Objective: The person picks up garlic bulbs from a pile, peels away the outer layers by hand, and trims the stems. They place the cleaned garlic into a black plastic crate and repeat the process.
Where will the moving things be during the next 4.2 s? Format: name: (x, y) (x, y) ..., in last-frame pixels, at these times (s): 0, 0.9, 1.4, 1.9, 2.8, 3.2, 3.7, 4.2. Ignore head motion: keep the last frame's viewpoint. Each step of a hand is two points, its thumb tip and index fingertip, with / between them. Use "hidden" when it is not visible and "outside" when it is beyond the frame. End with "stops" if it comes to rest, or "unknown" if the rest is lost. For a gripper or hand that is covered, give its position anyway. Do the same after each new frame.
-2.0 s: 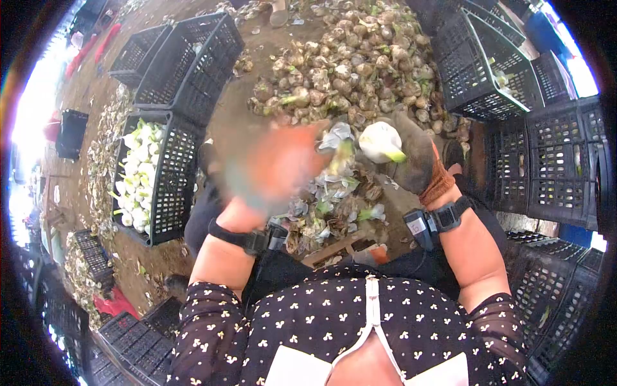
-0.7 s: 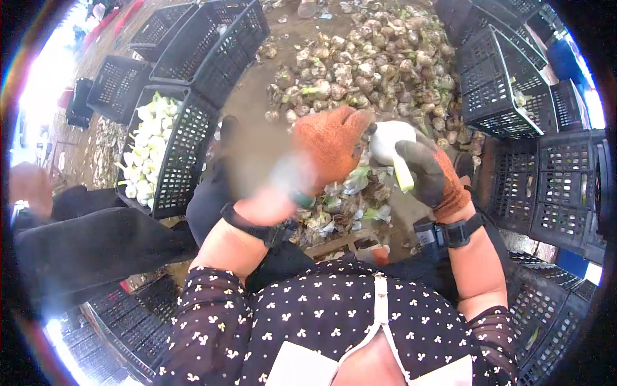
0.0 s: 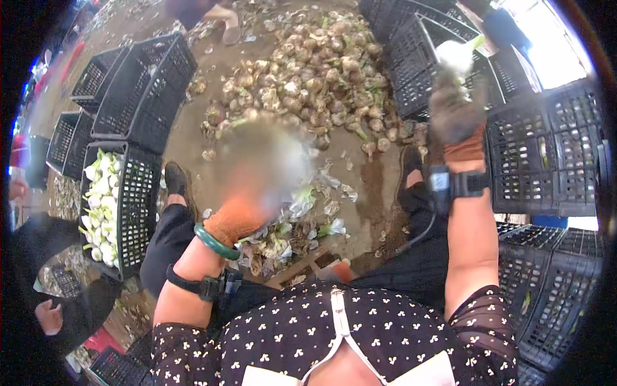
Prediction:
garlic bulb with long stem: hidden (348, 143) (365, 126) (348, 149) (360, 135) (345, 146) (335, 176) (321, 151)
small metal knife: hidden hidden (333, 142) (322, 147) hidden hidden hidden hidden
left hand: (274, 200)/(275, 182) (266, 186)/(270, 176) (334, 148)/(341, 136) (330, 152)/(333, 148) (320, 132)/(317, 125) (311, 153)/(310, 139) (316, 155)/(321, 136) (327, 179)/(310, 145)
right hand: (461, 79)/(442, 70) (345, 144)/(353, 138) (359, 144)/(358, 115) (346, 168)/(348, 128) (367, 121)/(348, 117) (358, 128)/(338, 130) (339, 172)/(330, 157) (338, 147)/(336, 133)

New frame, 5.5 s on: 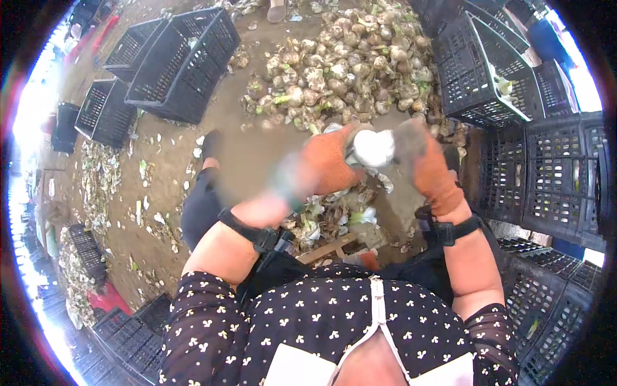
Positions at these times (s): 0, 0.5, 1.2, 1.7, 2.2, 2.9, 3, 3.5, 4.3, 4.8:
garlic bulb with long stem: (372, 148) (354, 138) (538, 64) hidden hidden hidden hidden hidden hidden hidden
small garlic bulb: hidden hidden hidden (399, 147) (383, 120) (387, 127) (373, 126) (373, 143) (366, 147) (374, 146)
small metal knife: hidden hidden hidden (327, 163) (353, 133) (356, 139) (356, 140) (358, 144) (356, 148) (355, 151)
left hand: (356, 165)/(365, 128) (351, 164)/(355, 131) (318, 179)/(321, 156) (322, 172)/(328, 155) (354, 137)/(354, 126) (375, 149)/(372, 137) (360, 145)/(364, 134) (349, 147)/(352, 135) (352, 147)/(353, 140) (352, 149)/(353, 140)
right hand: (389, 147)/(395, 129) (385, 172)/(390, 142) (440, 109)/(437, 112) (400, 146)/(404, 143) (391, 121)/(383, 99) (386, 160)/(389, 129) (372, 157)/(366, 123) (366, 161)/(363, 123) (360, 165)/(361, 124) (376, 164)/(378, 128)

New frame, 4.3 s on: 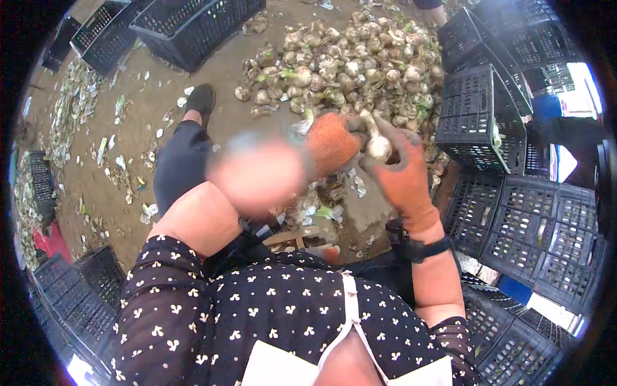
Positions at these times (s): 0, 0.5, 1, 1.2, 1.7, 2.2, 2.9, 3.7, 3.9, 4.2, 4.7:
small garlic bulb: (379, 147) (386, 146) (388, 136) (388, 142) (375, 142) (350, 186) (365, 170) (348, 140) (343, 144) (346, 143) (339, 135)
left hand: (362, 142)/(362, 136) (365, 144)/(365, 137) (369, 145)/(388, 129) (370, 144)/(388, 126) (357, 142)/(362, 116) (350, 149)/(366, 134) (353, 160)/(364, 142) (364, 167)/(356, 142) (358, 171)/(348, 145) (357, 169)/(360, 150) (353, 162)/(357, 147)
right hand: (368, 161)/(382, 125) (388, 165)/(394, 133) (411, 128)/(395, 125) (414, 133)/(401, 117) (399, 138)/(383, 128) (362, 194)/(352, 167) (383, 180)/(375, 164) (374, 161)/(378, 140) (374, 156)/(382, 144) (395, 149)/(406, 132) (379, 156)/(391, 149)

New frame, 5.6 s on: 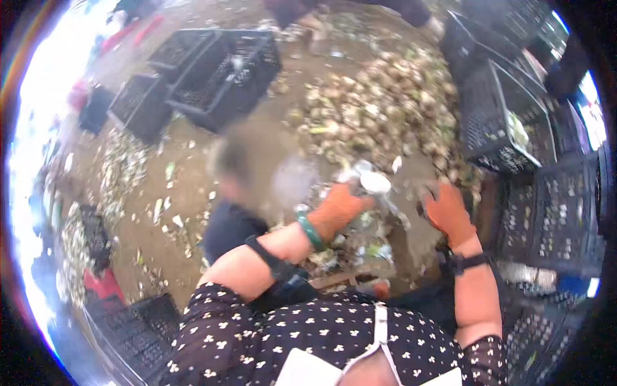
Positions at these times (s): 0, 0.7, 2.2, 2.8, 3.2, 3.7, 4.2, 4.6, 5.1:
small garlic bulb: (374, 182) hidden (211, 93) stops
garlic bulb with thick stem: hidden hidden hidden (381, 170) (406, 172) (410, 181) (403, 155) (403, 184) (401, 184)
small metal knife: hidden hidden (313, 189) (367, 176) hidden hidden hidden hidden hidden
left hand: (374, 201)/(375, 185) (319, 194)/(323, 176) (309, 192)/(315, 180) (364, 176)/(369, 164) (384, 187)/(389, 182) (388, 180)/(390, 170) (379, 173)/(384, 160) (330, 142)/(325, 132) (376, 187)/(381, 170)
right hand: (417, 193)/(419, 181) (398, 181)/(402, 181) (378, 148)/(375, 143) (376, 186)/(377, 144) (402, 191)/(404, 169) (402, 199)/(404, 161) (423, 153)/(399, 143) (418, 172)/(400, 163) (413, 176)/(408, 168)

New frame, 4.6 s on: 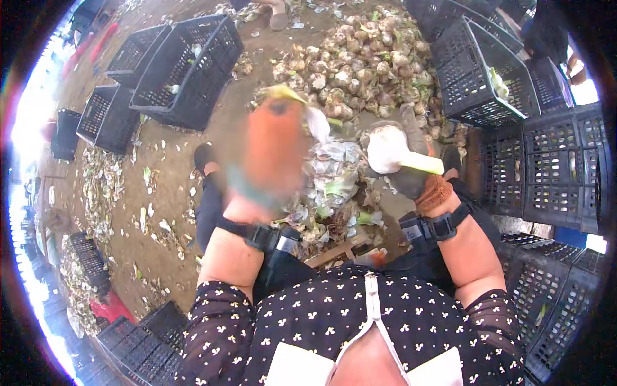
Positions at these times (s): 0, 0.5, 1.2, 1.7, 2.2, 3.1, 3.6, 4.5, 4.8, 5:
garlic bulb with thick stem: (388, 150) (383, 148) (363, 138) (376, 159) (512, 66) hidden hidden hidden hidden hidden
garlic bulb with green stem: hidden hidden hidden hidden hidden (386, 136) (373, 140) (394, 134) (390, 135) (382, 147)
small metal knife: hidden hidden hidden hidden (313, 184) (359, 150) hidden hidden hidden hidden
left hand: (301, 116)/(294, 106) (359, 156)/(362, 138) (356, 162)/(361, 144) (365, 173)/(368, 167) (322, 199)/(321, 185) (353, 158)/(354, 147) (360, 169)/(369, 155) (363, 144)/(362, 134) (349, 141)/(348, 133) (330, 152)/(325, 144)
right hand: (402, 135)/(381, 127) (396, 139)/(389, 131) (405, 116)/(395, 121) (376, 154)/(370, 137) (380, 91)/(381, 78) (379, 150)/(389, 122) (381, 163)/(367, 139) (401, 128)/(377, 124) (394, 117)/(380, 121) (393, 118)/(371, 130)

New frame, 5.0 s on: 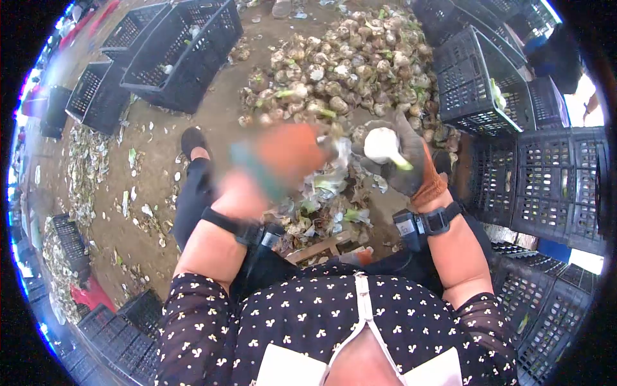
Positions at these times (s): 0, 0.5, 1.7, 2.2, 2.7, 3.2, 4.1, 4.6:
garlic bulb with green stem: (382, 145) (370, 150) (351, 128) (377, 153) outside hidden hidden hidden
large brown garlic bulb: hidden hidden hidden hidden hidden hidden (403, 129) (398, 147)
left hand: (325, 145)/(321, 137) (344, 147)/(347, 130) (350, 152)/(348, 119) (355, 166)/(351, 143) (326, 175)/(326, 161) (294, 183)/(298, 165) (382, 146)/(384, 142) (368, 147)/(371, 139)
right hand: (395, 116)/(371, 126) (376, 153)/(365, 140) (393, 139)/(394, 126) (369, 156)/(371, 133) (471, 40)/(458, 36) (362, 135)/(362, 122) (398, 152)/(410, 110) (384, 169)/(396, 128)

